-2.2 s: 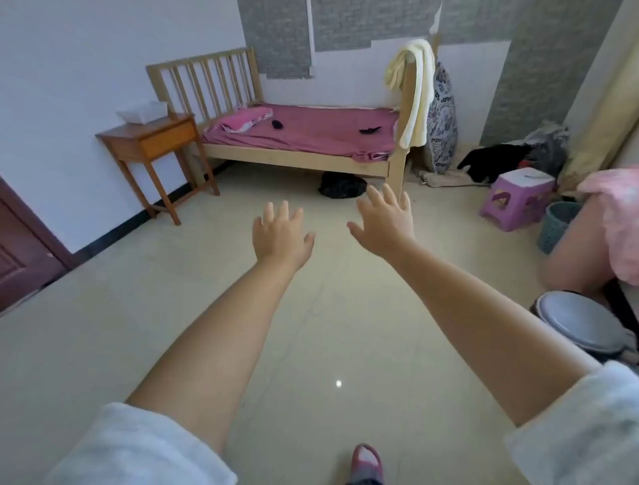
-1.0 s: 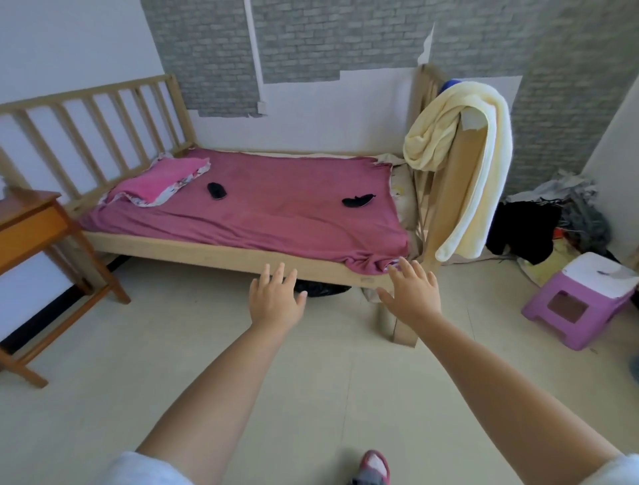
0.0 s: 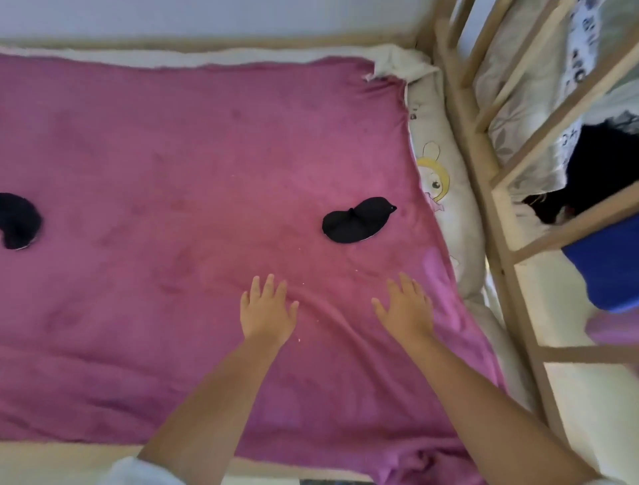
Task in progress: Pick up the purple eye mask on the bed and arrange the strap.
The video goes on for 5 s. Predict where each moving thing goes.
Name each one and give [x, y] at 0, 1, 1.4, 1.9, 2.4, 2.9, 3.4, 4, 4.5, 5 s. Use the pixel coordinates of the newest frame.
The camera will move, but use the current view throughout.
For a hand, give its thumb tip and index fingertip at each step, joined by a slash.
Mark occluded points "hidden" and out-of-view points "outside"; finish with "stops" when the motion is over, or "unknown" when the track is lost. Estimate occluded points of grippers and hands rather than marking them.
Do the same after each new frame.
purple eye mask with black back and strap: [357, 221] [357, 207] [317, 201] [289, 169] [243, 96] [286, 134] [211, 79] [311, 100] [337, 76] [327, 85]
left hand: [294, 297]/[281, 275] [321, 245]/[305, 231] [306, 215]/[286, 192] [243, 158]/[161, 108] [189, 77]/[117, 6] [263, 79]/[269, 48] outside [277, 43]/outside [299, 58]/[334, 21] [340, 106]/[315, 84]
right hand: [376, 298]/[390, 277] [359, 224]/[360, 224] [334, 226]/[345, 196] [338, 72]/[337, 10] outside outside [489, 72]/[503, 84] unknown

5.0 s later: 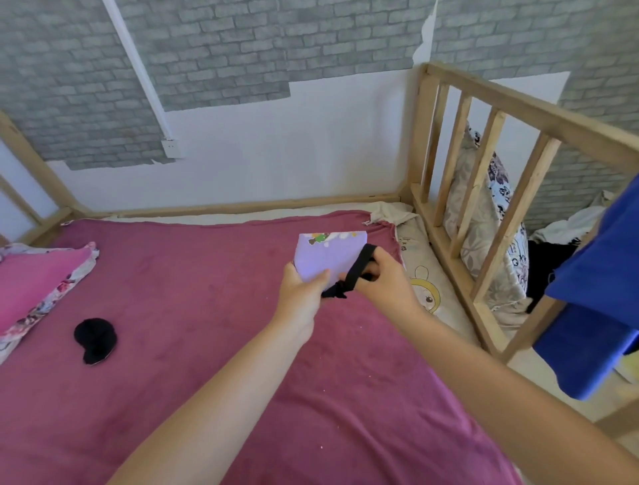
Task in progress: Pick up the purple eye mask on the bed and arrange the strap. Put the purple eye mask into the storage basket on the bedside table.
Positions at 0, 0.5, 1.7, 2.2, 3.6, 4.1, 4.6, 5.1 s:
purple eye mask with black back and strap: [330, 259] [345, 268] [331, 290] [297, 337] outside hidden outside outside
left hand: [335, 271]/[325, 261] [336, 284]/[333, 258] [320, 309]/[315, 288] [271, 328]/[268, 304] unknown
right hand: [344, 277]/[347, 255] [383, 270]/[379, 269] [350, 283]/[352, 299] [313, 313]/[307, 307] outside unknown

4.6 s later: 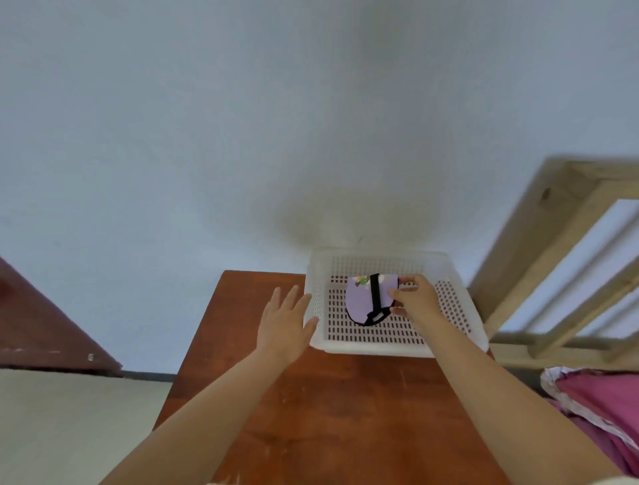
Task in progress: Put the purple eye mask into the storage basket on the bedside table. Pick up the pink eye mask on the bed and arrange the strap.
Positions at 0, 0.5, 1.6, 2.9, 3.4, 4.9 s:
purple eye mask with black back and strap: [370, 298] [345, 300] hidden hidden hidden hidden
left hand: [317, 312]/[308, 287] [326, 289]/[310, 262] outside outside unknown
right hand: [391, 293]/[396, 283] [363, 295]/[364, 293] outside outside unknown

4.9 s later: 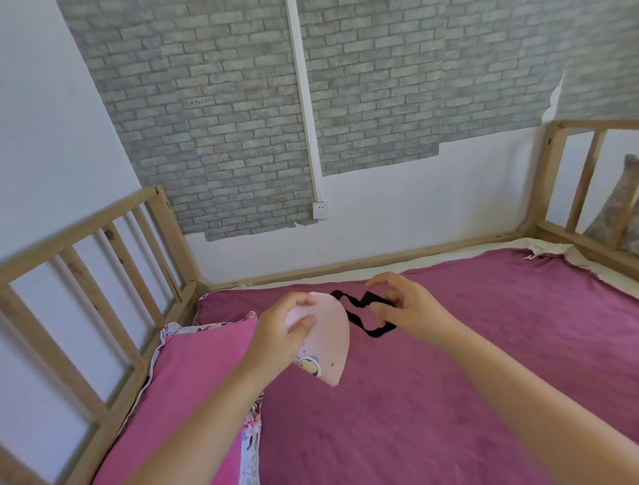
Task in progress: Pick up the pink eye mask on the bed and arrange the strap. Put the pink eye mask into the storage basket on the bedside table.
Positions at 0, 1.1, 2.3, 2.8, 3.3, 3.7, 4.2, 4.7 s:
pink eye mask with black back and strap: [321, 337] [324, 369] [332, 324] [329, 359] [264, 424] outside hidden hidden
left hand: [314, 312]/[319, 303] [310, 348]/[333, 341] [320, 321]/[321, 311] [312, 335]/[317, 325] [247, 419]/[232, 389] outside unknown
right hand: [367, 303]/[360, 289] [386, 295]/[385, 271] [352, 328]/[357, 326] [350, 342]/[356, 347] [283, 385]/[279, 387] outside unknown

